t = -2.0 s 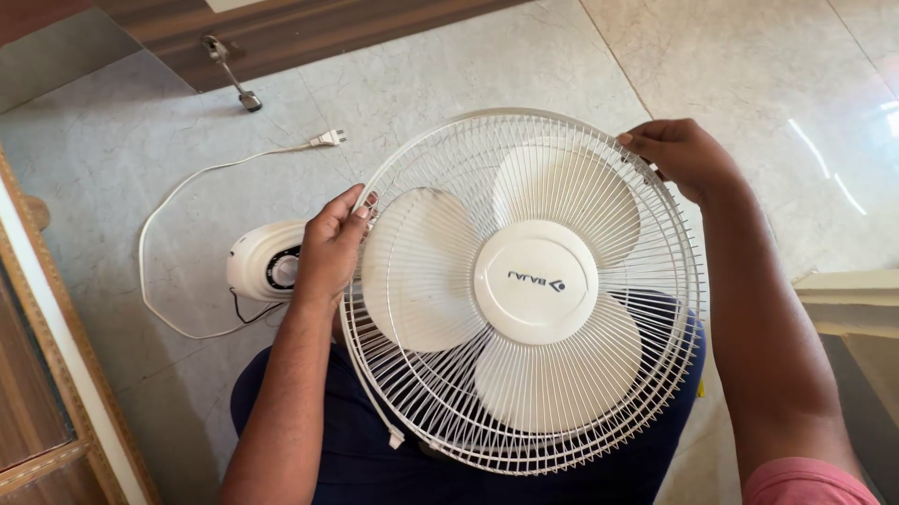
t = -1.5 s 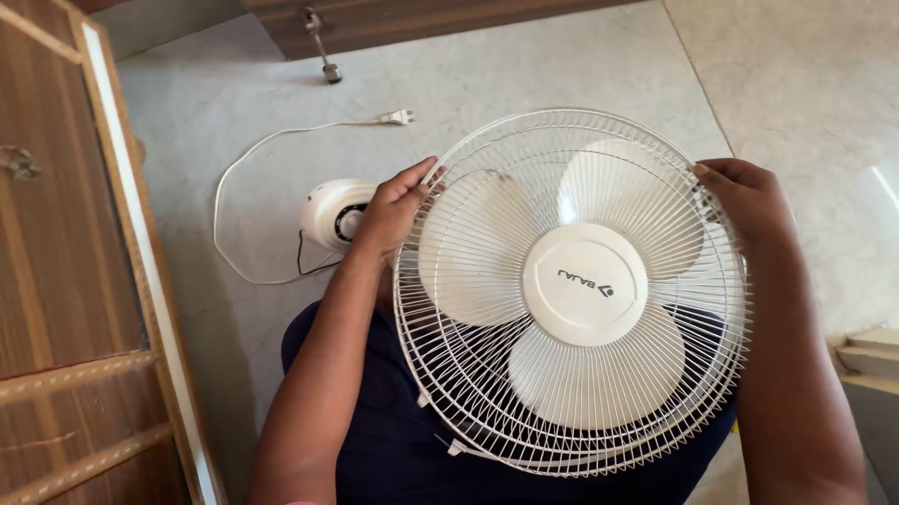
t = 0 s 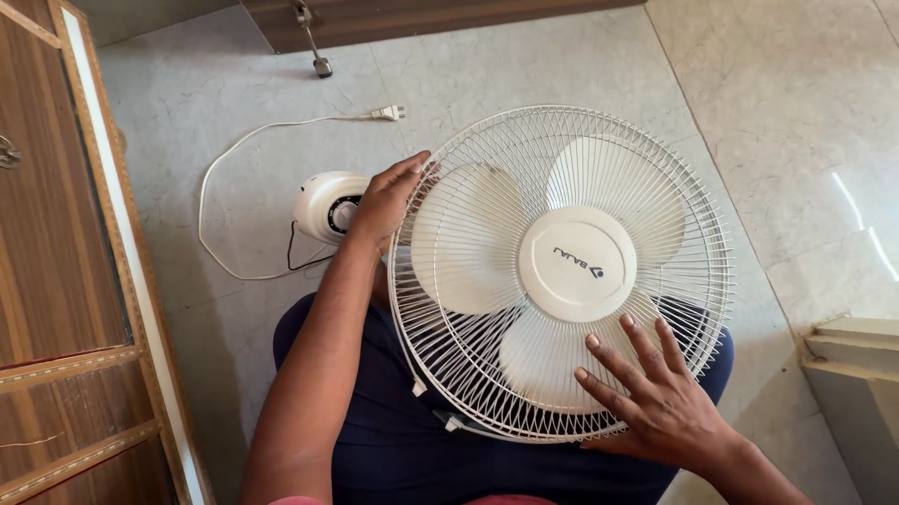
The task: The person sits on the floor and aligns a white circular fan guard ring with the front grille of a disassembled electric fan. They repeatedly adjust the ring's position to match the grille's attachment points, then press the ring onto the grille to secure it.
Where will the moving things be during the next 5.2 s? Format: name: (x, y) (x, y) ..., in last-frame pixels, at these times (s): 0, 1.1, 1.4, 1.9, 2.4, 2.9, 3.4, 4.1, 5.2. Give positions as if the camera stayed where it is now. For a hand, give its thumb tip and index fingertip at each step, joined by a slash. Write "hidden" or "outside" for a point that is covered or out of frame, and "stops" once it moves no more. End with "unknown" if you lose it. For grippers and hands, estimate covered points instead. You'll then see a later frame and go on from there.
left hand: (415, 170)/(432, 158) (414, 163)/(429, 157) (430, 170)/(432, 157) stops
right hand: (585, 448)/(574, 371) (704, 313)/(734, 277) (680, 308)/(729, 276) (712, 325)/(745, 285) (721, 333)/(748, 287) (754, 294)/(751, 266) (722, 270)/(724, 253) (719, 274)/(725, 260) (707, 190)/(697, 195)

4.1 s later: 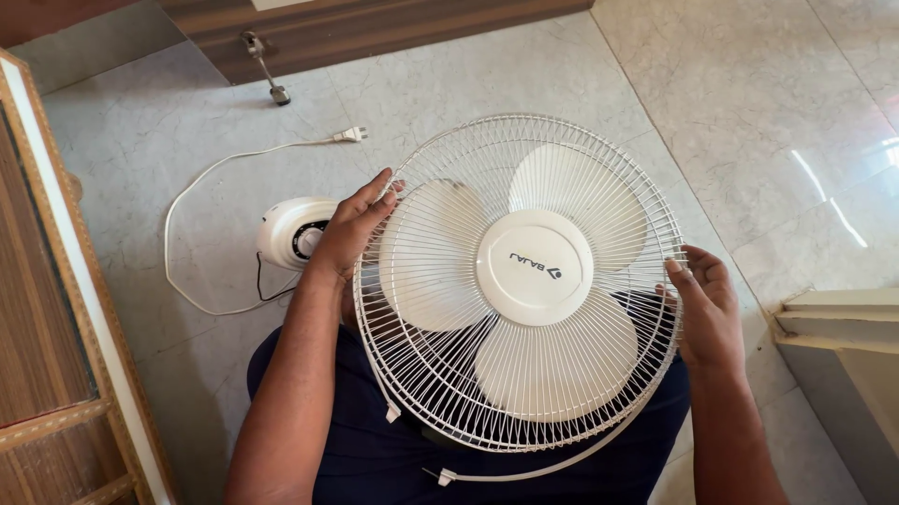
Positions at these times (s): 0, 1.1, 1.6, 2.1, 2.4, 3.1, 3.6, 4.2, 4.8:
white circular fan guard ring: (518, 295) (517, 290) (518, 292) (522, 290) (522, 290) (522, 290) (516, 281) (517, 278) (537, 271)
left hand: (392, 195)/(391, 171) (387, 192)/(388, 172) (383, 188)/(386, 172) (377, 188)/(385, 175) (376, 190)/(384, 175) (392, 201)/(386, 177) (388, 195)/(386, 171) (384, 198)/(381, 176) (386, 209)/(380, 186)
right hand: (677, 264)/(682, 249) (659, 182)/(651, 188) (663, 188)/(651, 187) (663, 183)/(649, 182) (664, 185)/(650, 182) (665, 185)/(653, 184) (694, 215)/(673, 202) (734, 329)/(697, 284) (681, 329)/(693, 295)

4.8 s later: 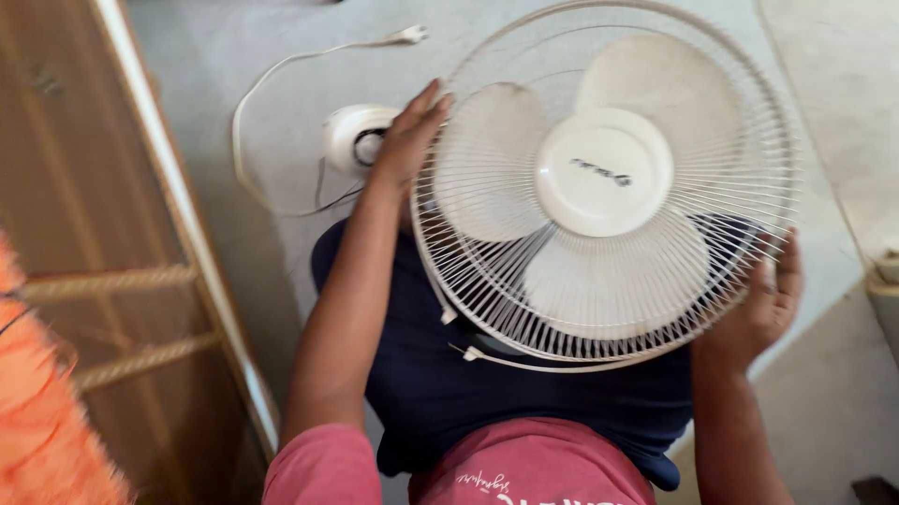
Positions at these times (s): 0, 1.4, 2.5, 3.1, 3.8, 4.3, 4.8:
white circular fan guard ring: (601, 185) (607, 196) (602, 199) (599, 200) (597, 206) (591, 210) (602, 211)
left hand: (443, 104)/(438, 82) (455, 207)/(410, 170) (479, 255)/(420, 202) stops
right hand: (763, 263)/(787, 227) (757, 304)/(776, 266) (661, 346)/(738, 321) (627, 369)/(679, 354) (644, 372)/(669, 367) (648, 379)/(668, 378) (675, 368)/(684, 376)

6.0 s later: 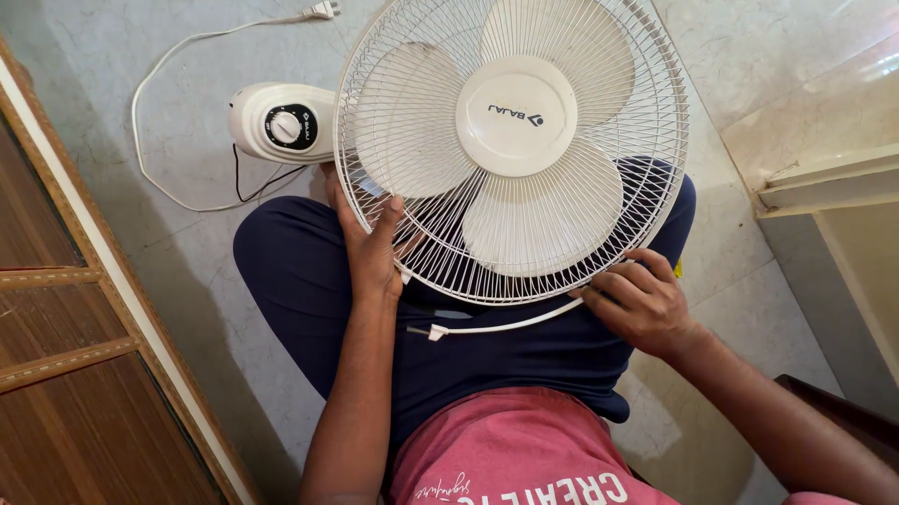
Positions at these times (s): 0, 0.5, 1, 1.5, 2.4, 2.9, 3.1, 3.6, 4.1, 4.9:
white circular fan guard ring: (511, 142) (510, 143) (517, 128) stops
left hand: (403, 198)/(339, 163) (403, 204)/(345, 166) (400, 205)/(350, 166) stops
right hand: (586, 296)/(584, 291) (568, 320)/(545, 308) (544, 325)/(516, 310) (543, 317)/(526, 305) (538, 318)/(512, 308) (539, 318)/(513, 307) (537, 318)/(509, 306) (536, 322)/(510, 309) (535, 321)/(507, 307) (517, 316)/(511, 309)

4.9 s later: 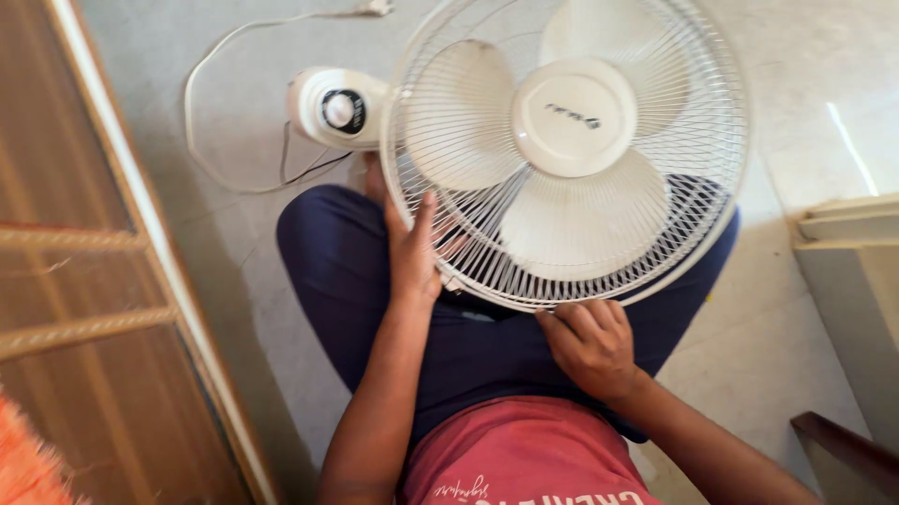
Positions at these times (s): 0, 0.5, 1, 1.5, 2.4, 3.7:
white wire front fan grille: (572, 122) (566, 113) (553, 129) (569, 131) (517, 145) (559, 148)
white circular fan guard ring: (566, 135) (557, 142) (537, 166) (556, 173) (492, 173) (543, 172)
left hand: (431, 194)/(398, 165) (425, 189)/(383, 164) (431, 188)/(376, 150) (429, 192)/(394, 161) (366, 201)/(349, 161) (374, 7)/outside
right hand: (544, 321)/(540, 313) (673, 254)/(693, 257) (728, 130)/(695, 141) (729, 61)/(698, 49) (681, 84)/(662, 70) (710, 85)/(684, 63)

